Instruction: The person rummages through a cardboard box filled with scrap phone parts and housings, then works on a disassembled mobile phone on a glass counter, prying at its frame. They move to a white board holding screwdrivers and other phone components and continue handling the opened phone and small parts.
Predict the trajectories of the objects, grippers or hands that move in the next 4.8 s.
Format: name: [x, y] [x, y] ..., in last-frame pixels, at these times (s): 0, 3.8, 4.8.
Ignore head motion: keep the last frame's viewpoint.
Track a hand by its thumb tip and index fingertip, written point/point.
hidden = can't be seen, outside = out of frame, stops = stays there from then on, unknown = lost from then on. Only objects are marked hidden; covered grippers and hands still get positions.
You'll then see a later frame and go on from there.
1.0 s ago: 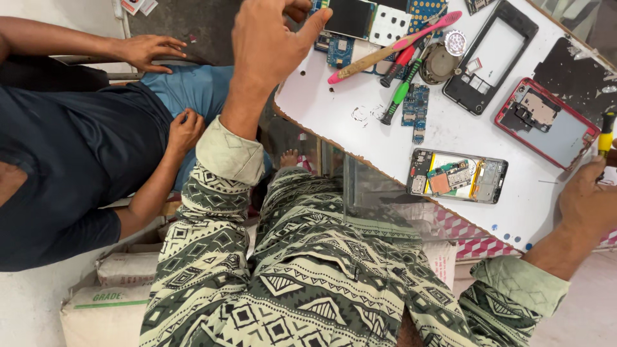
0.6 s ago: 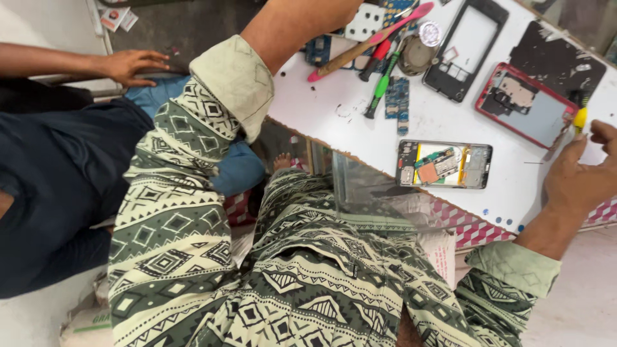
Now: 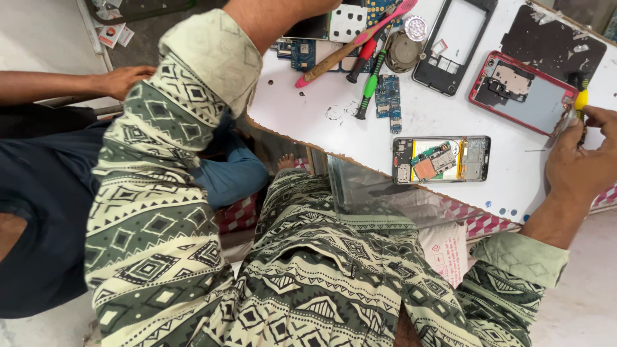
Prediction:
left hand: [209, 92]/[203, 91] [233, 122]/[248, 120] [238, 184]/[232, 177]
right hand: [581, 122]/[586, 102] [549, 158]/[549, 160] [528, 209]/[532, 199]

